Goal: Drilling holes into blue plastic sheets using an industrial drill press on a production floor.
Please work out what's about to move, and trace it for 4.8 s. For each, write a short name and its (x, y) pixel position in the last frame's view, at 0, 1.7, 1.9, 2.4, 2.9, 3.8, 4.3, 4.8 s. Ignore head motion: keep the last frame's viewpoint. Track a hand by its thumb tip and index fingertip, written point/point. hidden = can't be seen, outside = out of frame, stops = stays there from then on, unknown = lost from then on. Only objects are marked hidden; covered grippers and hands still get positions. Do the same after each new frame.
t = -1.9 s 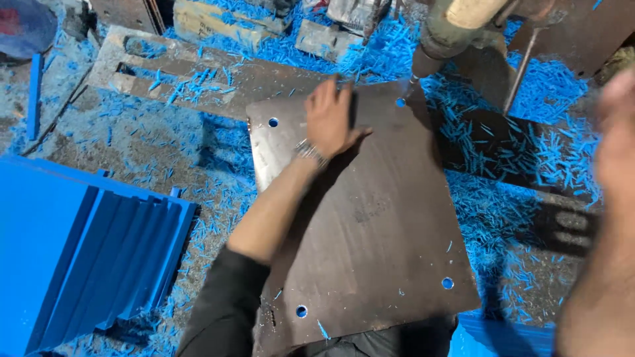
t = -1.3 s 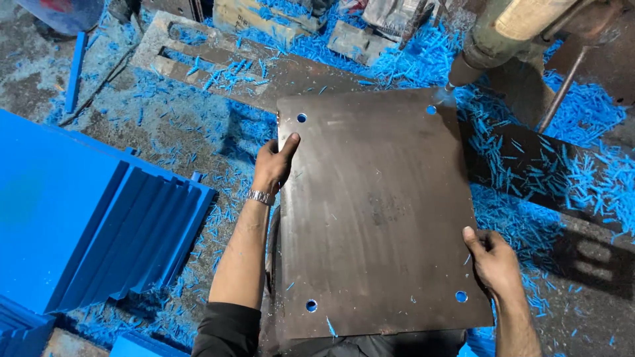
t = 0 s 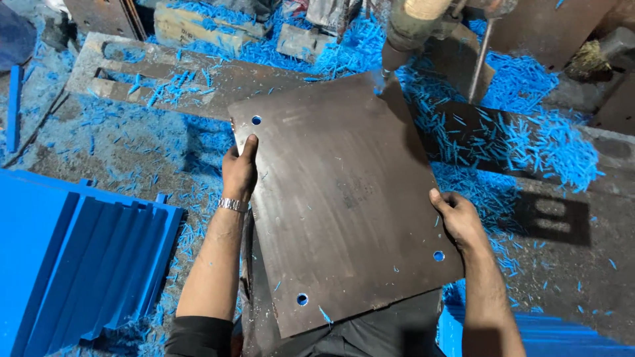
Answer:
drill press feed lever: (481, 60) (541, 38) (533, 54) (514, 64) (509, 68) (504, 70) (500, 69) (492, 66)
left hand: (254, 136)/(248, 145) (374, 113)/(338, 72) stops
right hand: (429, 195)/(434, 204) (582, 77)/(577, 65) (549, 100)/(559, 90) (511, 120)/(526, 112) (503, 121)/(516, 117) (494, 125)/(503, 123) (486, 127)/(497, 124) (476, 129)/(487, 127)

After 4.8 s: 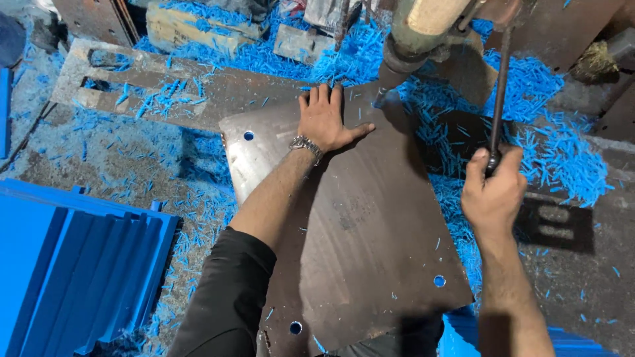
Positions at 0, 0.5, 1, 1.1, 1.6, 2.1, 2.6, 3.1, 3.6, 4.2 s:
drill press feed lever: (501, 91) (496, 93) (490, 96) (488, 92) (483, 92) (477, 84) (477, 79) (473, 72) (475, 67) (471, 58)
right hand: (483, 157)/(494, 155) (474, 153)/(485, 151) (464, 148)/(478, 149) (462, 148)/(475, 146) (455, 141)/(469, 140) (444, 132)/(464, 131) (445, 123)/(462, 122) (445, 106)/(463, 105) (444, 99)/(466, 98) (440, 83)/(466, 80)

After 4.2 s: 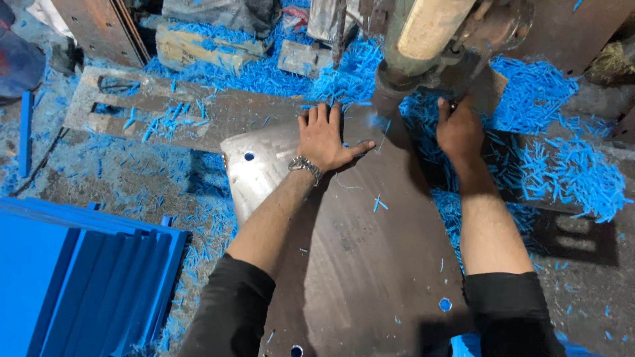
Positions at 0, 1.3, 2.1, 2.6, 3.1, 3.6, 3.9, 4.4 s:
drill press feed lever: (473, 75) (472, 64) hidden hidden hidden (546, 102) (544, 68) (479, 127)
left hand: (374, 147)/(339, 106) (373, 149)/(338, 108) (371, 147)/(335, 107) (371, 149)/(334, 108) (369, 151)/(335, 111) (371, 156)/(334, 111) (366, 149)/(331, 112) (273, 136)/(257, 133)
right hand: (443, 101)/(469, 97) (446, 80)/(479, 64) (445, 65)/(456, 56) (456, 55)/(461, 58) (444, 55)/(454, 58) (601, 174)/(560, 160) (550, 123)/(556, 97) outside

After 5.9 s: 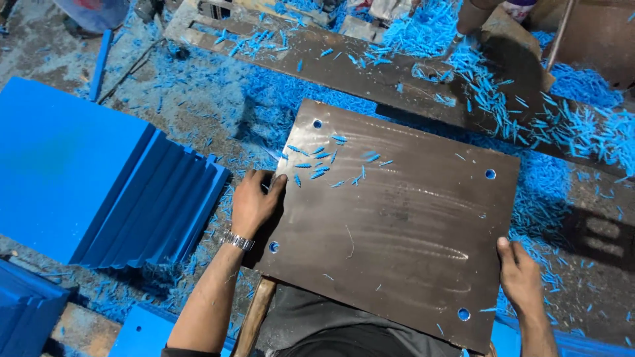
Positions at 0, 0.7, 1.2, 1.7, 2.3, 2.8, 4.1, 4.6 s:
brown metal template plate: (385, 218) (458, 216) outside outside (608, 224) (594, 221) hidden hidden
blue plastic sheet: hidden (301, 132) (372, 222) (372, 222) (355, 234) (356, 242) (271, 280) outside
left hand: (283, 178)/(270, 178) (325, 155)/(308, 155) (572, 215)/(549, 218) (478, 188)/(478, 179) (265, 197)/(255, 193) (268, 212)/(258, 205) outside outside
right hand: (503, 244)/(502, 249) outside unknown

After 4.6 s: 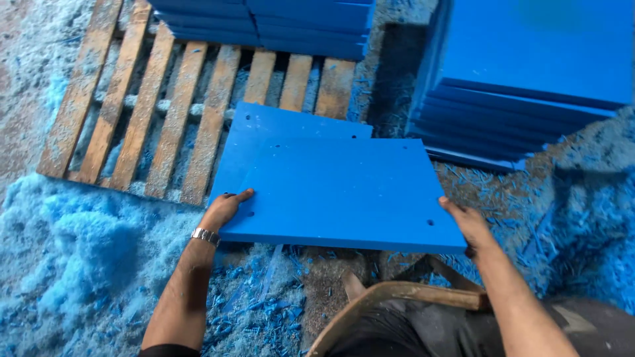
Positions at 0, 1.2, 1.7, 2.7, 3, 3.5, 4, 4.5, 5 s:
blue plastic sheet: (335, 190) (311, 193) (314, 179) (292, 162) stops
blue plastic sheet: (541, 40) (541, 40) (541, 40) (541, 40) (541, 40) (527, 17) (506, 24) (468, 79) (469, 151)
left hand: (261, 190)/(248, 200) (358, 264)/(344, 271) (357, 243)/(351, 256) (369, 204)/(367, 161) (388, 175)/(379, 157) (465, 72)/(427, 70) (442, 76)/(416, 84) (456, 173)/(440, 175) (370, 96)/(373, 99)
right hand: (436, 200)/(442, 217) (409, 232)/(413, 233) (413, 234)/(416, 236) (409, 228)/(413, 230) (408, 225)/(409, 226) (409, 219)/(409, 223) (436, 212)/(430, 214) (506, 160)/(491, 180) (557, 230)/(551, 238)

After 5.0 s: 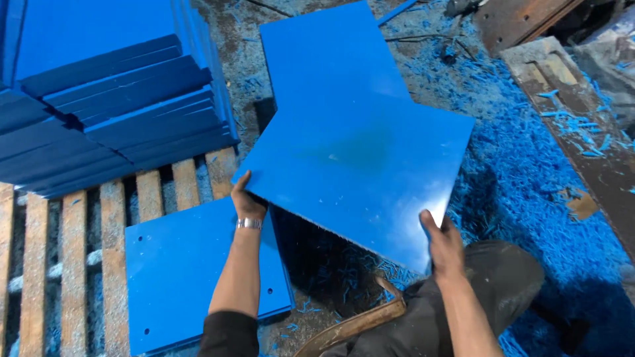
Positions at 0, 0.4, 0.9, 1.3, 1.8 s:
blue plastic sheet: (357, 169) (444, 253) outside outside outside
left hand: (245, 171)/(251, 170) (299, 216)/(304, 216) (371, 278)/(374, 267) (369, 279)/(390, 256) (449, 268)/(479, 270)
right hand: (419, 210)/(427, 214) outside/(535, 346) outside outside outside

